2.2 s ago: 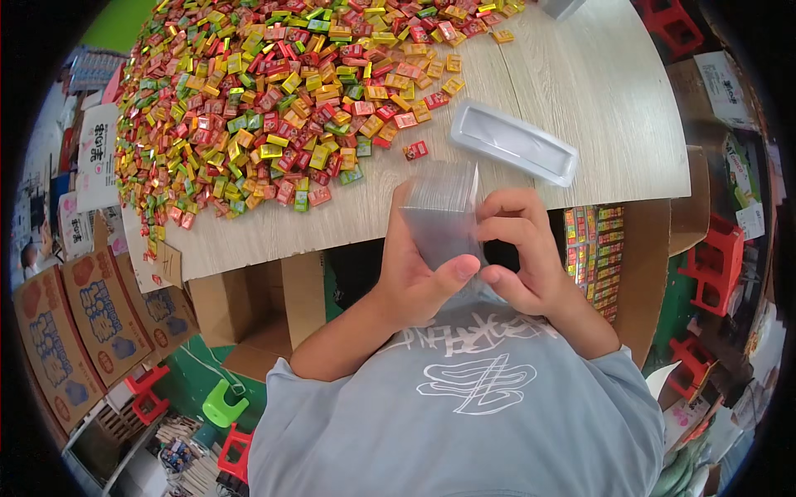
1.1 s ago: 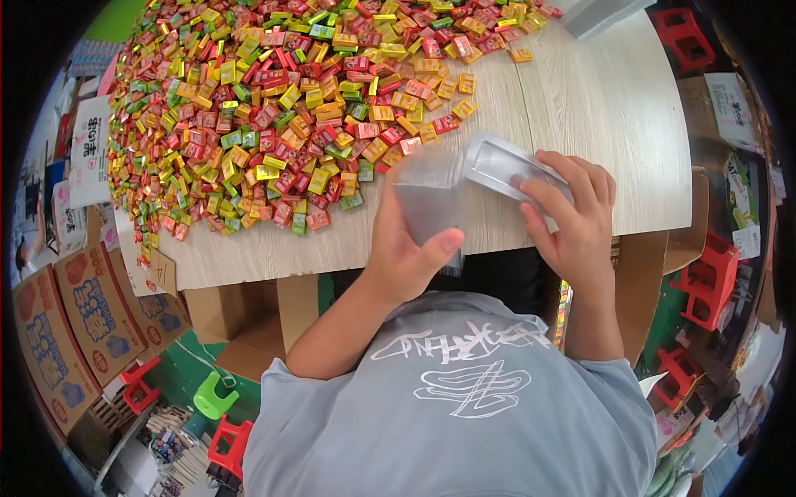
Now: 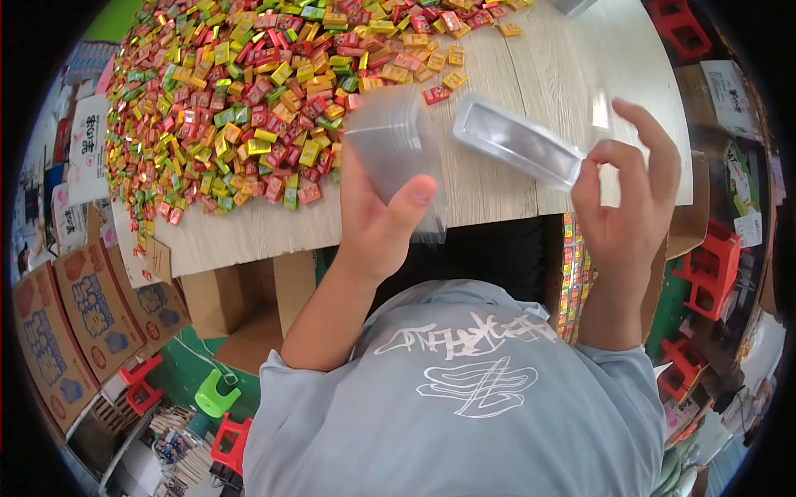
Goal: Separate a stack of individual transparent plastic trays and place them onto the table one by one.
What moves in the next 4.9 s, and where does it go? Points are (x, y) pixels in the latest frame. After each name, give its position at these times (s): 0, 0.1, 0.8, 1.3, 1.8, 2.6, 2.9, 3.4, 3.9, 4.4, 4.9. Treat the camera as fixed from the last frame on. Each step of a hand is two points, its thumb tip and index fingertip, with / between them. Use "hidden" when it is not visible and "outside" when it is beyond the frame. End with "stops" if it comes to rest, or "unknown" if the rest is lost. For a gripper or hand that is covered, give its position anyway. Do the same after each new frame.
stack of clear plastic trays: (396, 149) (406, 145) (401, 181) (417, 223) (453, 167) (437, 250) (402, 157) (415, 191) (481, 262) (485, 263) (407, 185)
left hand: (419, 182)/(382, 107) (436, 175)/(398, 102) (429, 225)/(397, 140) (426, 278)/(419, 163) (478, 206)/(452, 116) (441, 300)/(445, 196) (419, 179)/(401, 102) (455, 255)/(410, 135) (499, 320)/(481, 211) (505, 324)/(485, 212) (449, 235)/(402, 139)
right hand: (597, 164)/(602, 158) (579, 160)/(585, 153) (512, 258)/(531, 193) (510, 285)/(514, 245) (525, 180)/(521, 151) (497, 291)/(493, 268) (548, 175)/(542, 150) (526, 201)/(541, 165) (483, 332)/(501, 274) (488, 332)/(500, 274) (563, 216)/(568, 207)

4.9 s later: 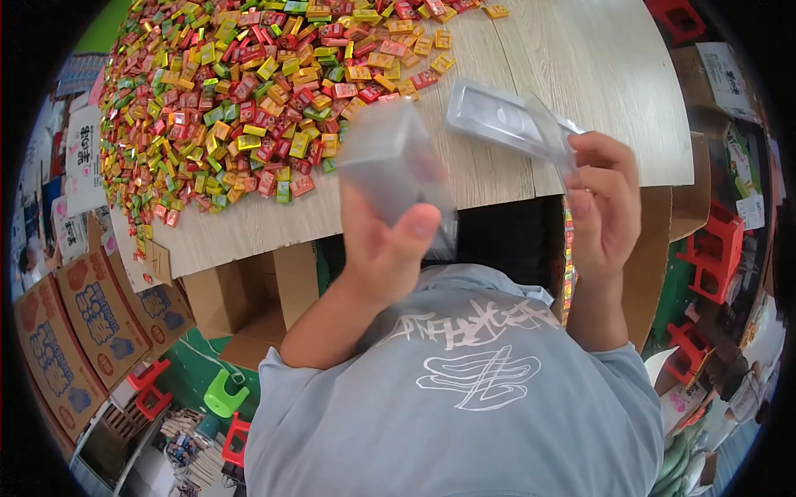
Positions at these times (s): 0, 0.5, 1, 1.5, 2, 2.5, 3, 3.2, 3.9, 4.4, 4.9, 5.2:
stack of clear plastic trays: (396, 168) (417, 129) (469, 155) (412, 188) (348, 131) (407, 154) (336, 165) (342, 158) (413, 143) (440, 192) (445, 285) (437, 264)
single clear plastic tray: (550, 139) (546, 117) (517, 172) (562, 157) (510, 119) hidden hidden hidden hidden hidden hidden hidden
left hand: (439, 217)/(390, 123) (475, 175)/(420, 84) (542, 202)/(461, 99) (474, 223)/(412, 124) (397, 151)/(352, 94) (482, 199)/(424, 106) (353, 186)/(323, 121) (347, 174)/(333, 114) (449, 167)/(407, 98) (462, 218)/(412, 137) (453, 300)/(443, 228) (439, 278)/(437, 202)
right hand: (561, 195)/(565, 185) (564, 176)/(565, 158) (537, 210)/(515, 200) (574, 203)/(562, 190) (525, 161)/(531, 137) (483, 244)/(492, 192) (545, 157)/(534, 131) (543, 156)/(533, 134) (537, 160)/(542, 136) (497, 265)/(511, 204) (472, 319)/(474, 288) (501, 293)/(502, 289)

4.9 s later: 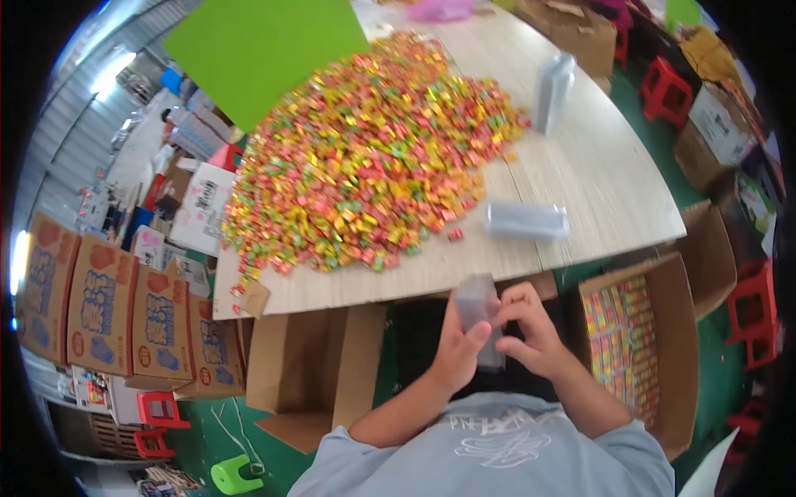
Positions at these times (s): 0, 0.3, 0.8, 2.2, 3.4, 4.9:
stack of clear plastic trays: (478, 317) (471, 296) (461, 236) (441, 255) (488, 299) (445, 242)
left hand: (482, 320)/(477, 284) (471, 296)/(473, 265) (475, 241)/(454, 215) (443, 259)/(440, 231) (508, 318)/(491, 276) (463, 255)/(450, 225)
right hand: (497, 343)/(498, 321) (516, 319)/(516, 314) (534, 242)/(530, 224) (551, 245)/(549, 226) (492, 344)/(502, 305) (474, 276)/(471, 262)

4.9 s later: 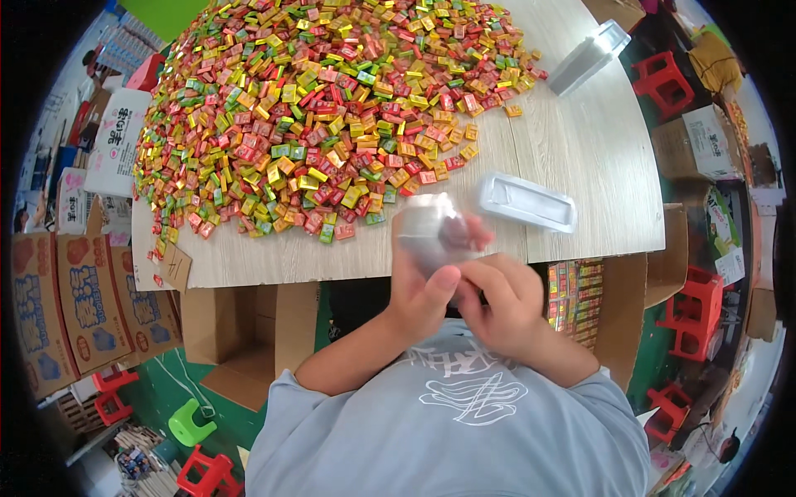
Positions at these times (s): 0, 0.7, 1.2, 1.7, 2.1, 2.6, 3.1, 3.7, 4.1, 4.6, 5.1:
stack of clear plastic trays: (432, 232) (427, 272) (463, 284) (457, 315) (460, 308) (640, 236) (622, 41) (608, 33) (605, 32) stops
short pile of clear plastic trays: (527, 203) (527, 203) (527, 203) (527, 203) (527, 203) (527, 203) (527, 197) (536, 212) (549, 208) (540, 214) (542, 211)
tall stack of clear plastic trays: (587, 58) (587, 58) (587, 58) (587, 58) (587, 58) (587, 58) (587, 58) (581, 58) (586, 63) (580, 61) (573, 67)
left hand: (460, 266)/(439, 205) (419, 280)/(405, 217) (460, 310)/(466, 255) (463, 341)/(452, 255) (466, 346)/(459, 254) (514, 309)/(514, 233) (498, 233)/(503, 188) (497, 235)/(507, 215) (509, 235)/(512, 191) (510, 239)/(499, 177) (513, 236)/(503, 174)
right hand: (462, 279)/(465, 268) (467, 328)/(476, 290) (483, 394)/(479, 324) (457, 369)/(501, 298) (463, 350)/(488, 285) (635, 251)/(647, 194) (640, 55)/(616, 23) (617, 51)/(592, 15) (613, 59)/(606, 17) (606, 59)/(606, 20) (614, 65)/(605, 21)

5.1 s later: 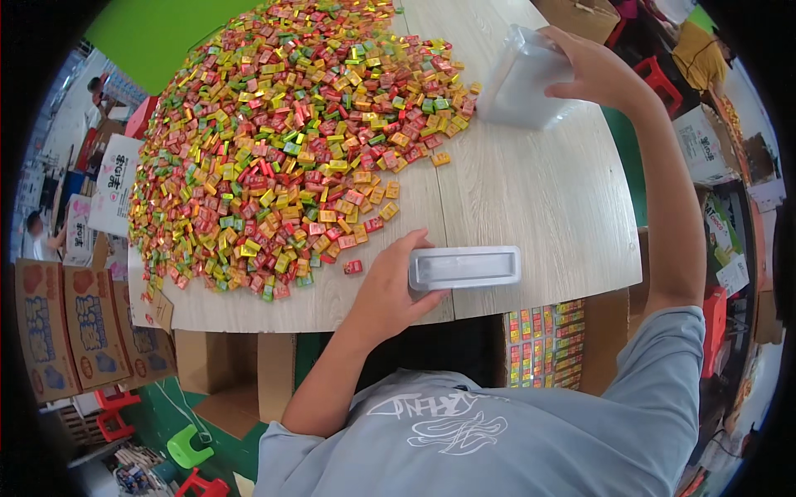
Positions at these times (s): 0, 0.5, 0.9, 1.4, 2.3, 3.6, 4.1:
stack of clear plastic trays: (537, 50) (553, 56) (558, 65) (542, 80) (465, 102) (306, 275) (337, 247)
tall stack of clear plastic trays: (520, 93) (537, 100) (542, 109) (533, 124) (544, 116) stops
single clear plastic tray: hidden hidden hidden hidden hidden (438, 176) (489, 194)
left hand: (441, 292)/(423, 231) (428, 294)/(402, 228) (465, 186)/(445, 119) (517, 132)/(512, 77) (481, 170)/(438, 73) (288, 295)/(294, 237) (318, 274)/(322, 212)
right hand: (557, 82)/(541, 32) (567, 86)/(556, 38) (572, 98)/(567, 50) (567, 111)/(559, 65) (485, 152)/(498, 68) (461, 215)/(459, 181) (495, 234)/(503, 197)

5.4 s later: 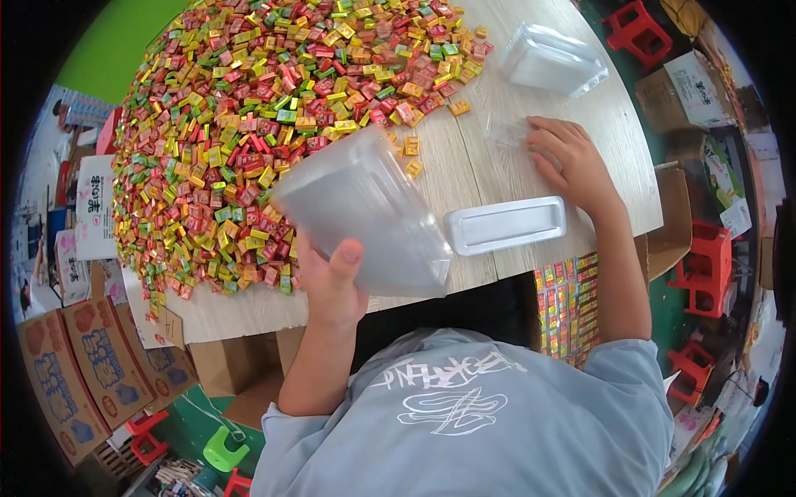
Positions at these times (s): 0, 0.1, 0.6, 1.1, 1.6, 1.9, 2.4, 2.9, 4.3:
stack of clear plastic trays: (364, 217) (367, 217) (398, 205) (384, 214) (388, 214) (412, 209) (413, 207) (396, 198) (309, 245)
single clear plastic tray: (516, 134) (516, 139) (513, 136) (520, 135) (533, 144) stops
left hand: (351, 244)/(327, 183) (356, 241)/(333, 180) (399, 245)/(358, 167) (382, 249)/(347, 179) (393, 247)/(354, 173) (432, 246)/(379, 166) (429, 236)/(370, 168) (447, 235)/(323, 166) (339, 301)/(267, 202)
right hand: (541, 158)/(537, 145) (541, 161)/(538, 149) (527, 154)/(530, 135) (520, 151)/(532, 144) (532, 155)/(537, 136) (480, 272)/(487, 197) (505, 230)/(489, 203) (477, 234)/(467, 218) (359, 297)/(367, 288)

